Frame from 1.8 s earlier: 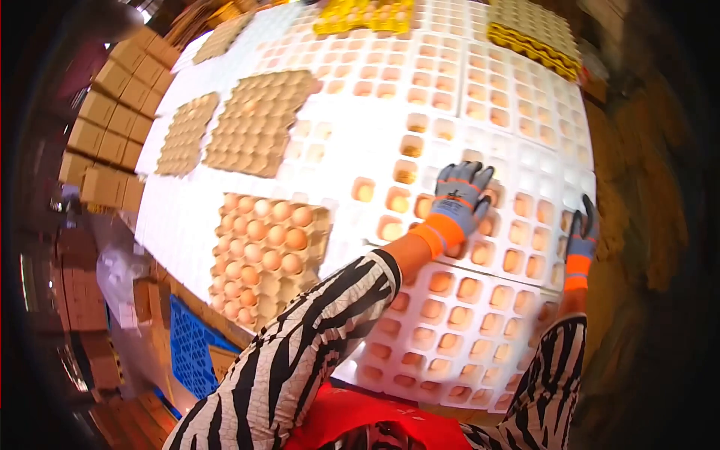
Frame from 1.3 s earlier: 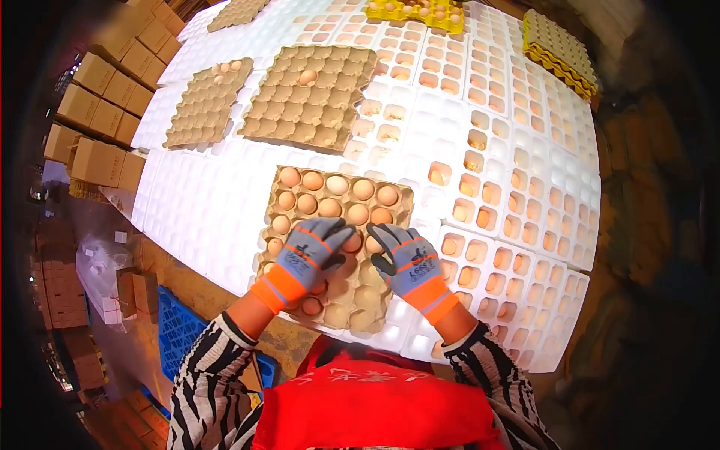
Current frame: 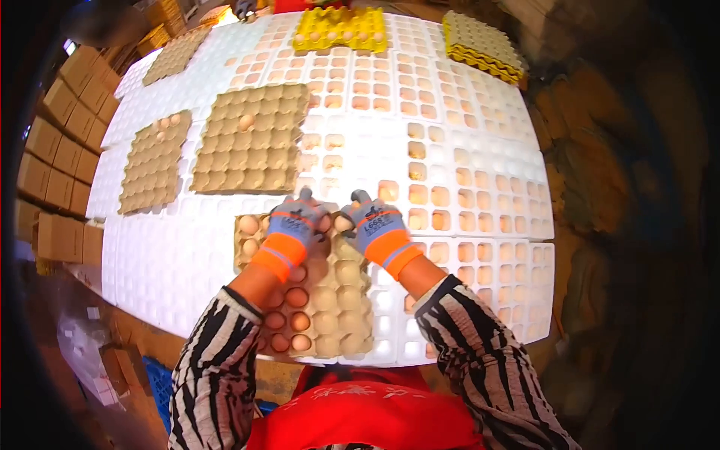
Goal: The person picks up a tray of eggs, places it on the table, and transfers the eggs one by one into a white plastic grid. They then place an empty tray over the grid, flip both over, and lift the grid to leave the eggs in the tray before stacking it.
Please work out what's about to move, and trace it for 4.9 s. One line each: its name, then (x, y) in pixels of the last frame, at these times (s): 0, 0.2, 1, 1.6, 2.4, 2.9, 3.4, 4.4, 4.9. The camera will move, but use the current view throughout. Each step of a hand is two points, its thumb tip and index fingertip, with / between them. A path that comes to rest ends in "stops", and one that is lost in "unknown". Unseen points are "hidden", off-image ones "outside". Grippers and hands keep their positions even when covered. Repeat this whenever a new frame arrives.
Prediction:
handful of brown eggs: (321, 222) (306, 209) (488, 153) hidden hidden hidden hidden hidden hidden
handful of brown eggs: (345, 220) (426, 222) (531, 169) hidden hidden hidden hidden hidden hidden
handful of brown eggs: hidden hidden hidden hidden (274, 346) (235, 343) (273, 324) (266, 296) (492, 172)
handful of brown eggs: hidden hidden hidden hidden hidden (304, 305) (326, 286) (402, 237) (526, 177)
left hand: (317, 235)/(318, 216) (330, 217)/(316, 190) (491, 163)/(494, 149) (481, 182)/(483, 160) (277, 361)/(275, 339) (240, 350)/(237, 327) (277, 338)/(270, 315) (267, 294)/(272, 288) (502, 177)/(489, 168)
right hand: (349, 224)/(348, 214) (430, 215)/(415, 211) (527, 166)/(525, 158) (524, 171)/(524, 157) (307, 339)/(296, 322) (306, 310)/(297, 295) (313, 279)/(309, 263) (413, 222)/(389, 219) (523, 176)/(524, 172)

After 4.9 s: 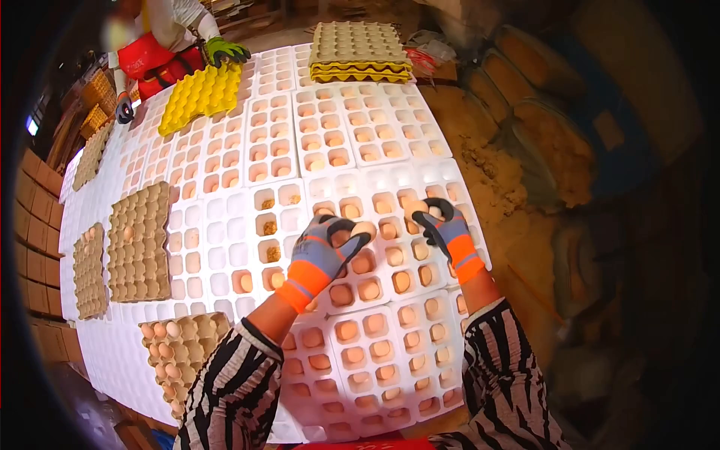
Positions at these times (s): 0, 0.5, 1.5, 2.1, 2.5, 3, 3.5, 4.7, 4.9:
handful of brown eggs: (421, 211) (447, 169) hidden hidden hidden hidden hidden hidden hidden
handful of brown eggs: hidden hidden hidden (161, 369) (137, 367) (169, 399) (128, 347) (167, 327) (186, 290)
handful of brown eggs: hidden hidden (152, 342) (161, 356) (169, 373) (162, 328) (152, 338) (236, 311) (294, 238)
left hand: (363, 237)/(350, 225) (349, 174)/(348, 153) (145, 391)/(136, 375) (162, 376)/(161, 366) (131, 371)/(135, 359) (169, 400)/(166, 385) (131, 350)/(130, 331) (156, 314)/(180, 325) (184, 289)/(191, 290)
right hand: (412, 214)/(419, 204) (444, 151)/(442, 140) (159, 357)/(149, 340) (161, 362)/(158, 345) (171, 380)/(167, 362) (168, 334)/(164, 324) (158, 351)/(152, 331) (233, 302)/(227, 302) (283, 239)/(294, 235)

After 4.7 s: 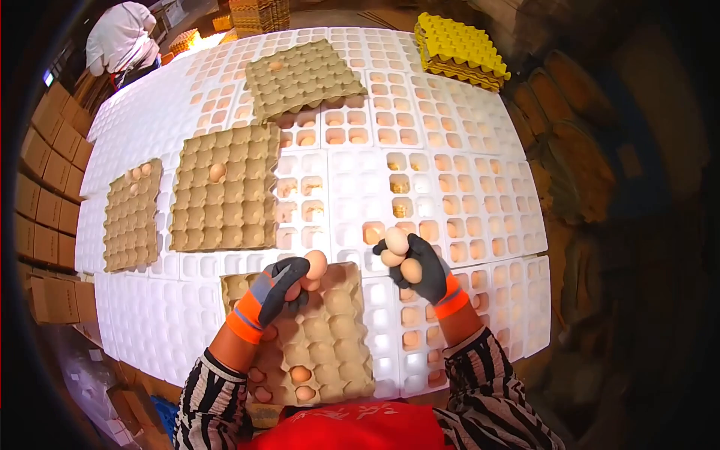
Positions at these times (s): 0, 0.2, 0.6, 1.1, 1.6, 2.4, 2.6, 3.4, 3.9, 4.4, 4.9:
handful of brown eggs: (306, 274) (334, 234) (370, 177) hidden hidden hidden hidden hidden hidden hidden hidden
handful of brown eggs: (401, 254) (438, 198) (425, 161) hidden hidden hidden hidden hidden hidden hidden hidden
pale egg: hidden hidden hidden hidden hidden (248, 378) (266, 365) (282, 364) (345, 205) hidden hidden
pale pinkish egg: hidden hidden hidden hidden hidden hidden hidden (255, 359) hidden hidden (233, 171)
left hand: (300, 259)/(319, 273) (338, 232)/(334, 235) (370, 184)/(365, 169) (365, 146)/(368, 133) (351, 160)/(338, 133) (264, 408)/(253, 395) (264, 402)/(262, 391) (227, 380)/(220, 348) (226, 352)/(216, 331) (236, 356)/(222, 338) (232, 357)/(219, 335)
right hand: (402, 246)/(387, 247) (433, 197)/(434, 196) (419, 157)/(419, 149) (420, 165)/(411, 150) (413, 211)/(411, 194) (253, 384)/(257, 369) (269, 373)/(272, 357) (283, 370)/(274, 350) (342, 215)/(352, 196) (222, 165)/(218, 145) (330, 354)/(322, 335)

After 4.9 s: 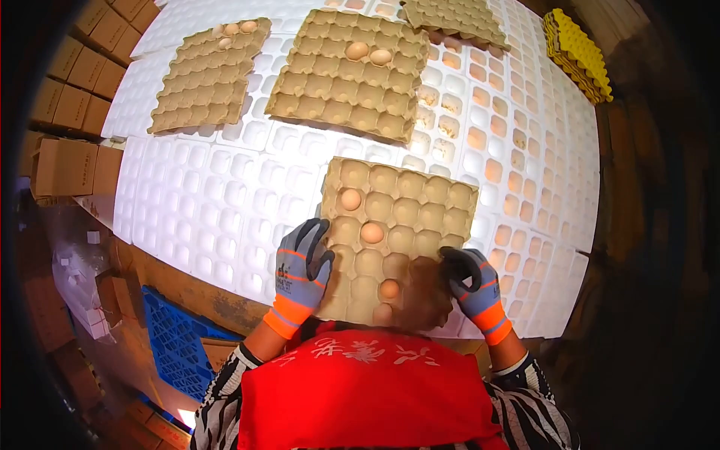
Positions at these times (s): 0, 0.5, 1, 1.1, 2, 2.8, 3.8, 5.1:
brown cardboard egg tray: (394, 242) (394, 242) (394, 242) (394, 242) (394, 242) (394, 242) (394, 242) (178, 244)
pair of brown eggs: (361, 216) (365, 219) (339, 211) (345, 199) (328, 205) hidden (365, 109) hidden
pair of brown eggs: (387, 301) (388, 309) (388, 287) (404, 298) (435, 256) (395, 100) hidden hidden
left hand: (326, 256)/(326, 226) (365, 255)/(377, 231) (331, 224)/(341, 202) (336, 213)/(343, 192) (321, 187)/(347, 185) (366, 85)/(371, 54) (312, 270)/(302, 244) (147, 343)/(157, 308)
right hand: (446, 272)/(447, 249) (389, 330)/(394, 314) (393, 302)/(396, 278) (403, 299)/(405, 279) (438, 251)/(421, 226) (402, 68)/(404, 45) (474, 256)/(487, 236) (230, 301)/(247, 247)

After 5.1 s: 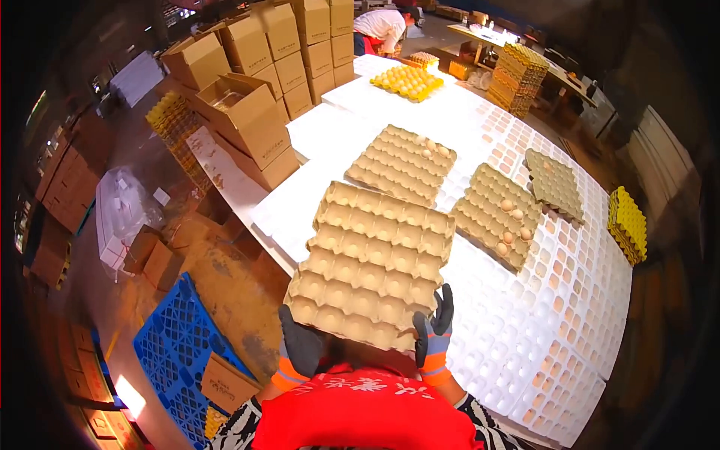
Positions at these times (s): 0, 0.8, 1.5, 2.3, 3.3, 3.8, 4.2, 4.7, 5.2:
brown cardboard egg tray: (371, 264) (207, 238) (536, 286) (672, 253) (634, 219) (634, 220) (635, 221) (635, 213) (637, 214)
left hand: (290, 314)/(314, 296) (178, 272)/(187, 264) (504, 317)/(496, 295) (555, 383)/(560, 364) (548, 380)/(555, 362) (548, 379)/(556, 362) (549, 379)/(557, 361) (548, 381)/(552, 363) (545, 382)/(550, 365)
right hand: (417, 316)/(443, 288) (351, 292)/(360, 268) (508, 362)/(530, 351) (670, 290)/(675, 284) (644, 243)/(644, 246) (646, 247)/(647, 258) (629, 241)/(636, 239) (632, 244)/(628, 239) (637, 239)/(633, 231)

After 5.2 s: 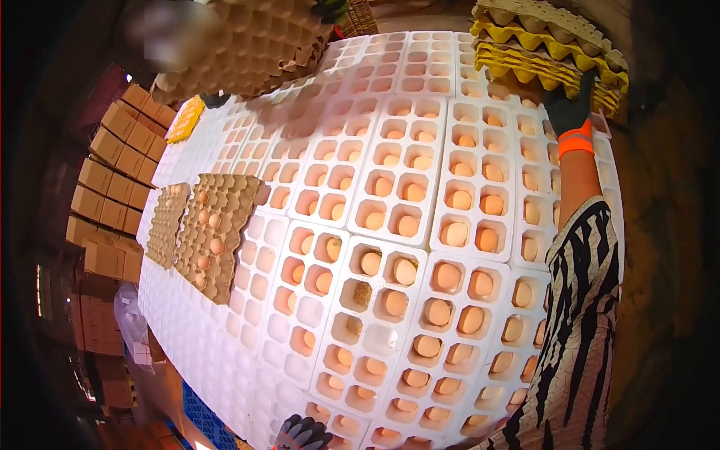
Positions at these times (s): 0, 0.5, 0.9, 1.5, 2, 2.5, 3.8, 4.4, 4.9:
brown cardboard egg tray: (551, 25) (522, 16) (519, 33) (494, 108) stops
stack of yellow and brown empty trays: (547, 62) (526, 63) (507, 124) (474, 182) stops
stacked trays filled with eggs: (265, 45) (265, 45) (265, 45) (265, 45) (265, 45) (265, 45) (265, 45) (259, 208) (196, 353)
left hand: outside/(327, 435) outside/(326, 435) outside/(326, 439) outside/(319, 442) (186, 369)/(185, 351) (176, 377)/(167, 357) (132, 251)/(149, 241) (115, 239)/(129, 233) (136, 344)/(149, 343)
right hand: (584, 73)/(566, 63) (581, 80)/(567, 63) (576, 179)/(552, 142) (471, 351)/(468, 322) (241, 312)/(252, 297) (218, 371)/(210, 350) (204, 248)/(232, 227) (145, 213)/(170, 181) (175, 390)/(194, 374)

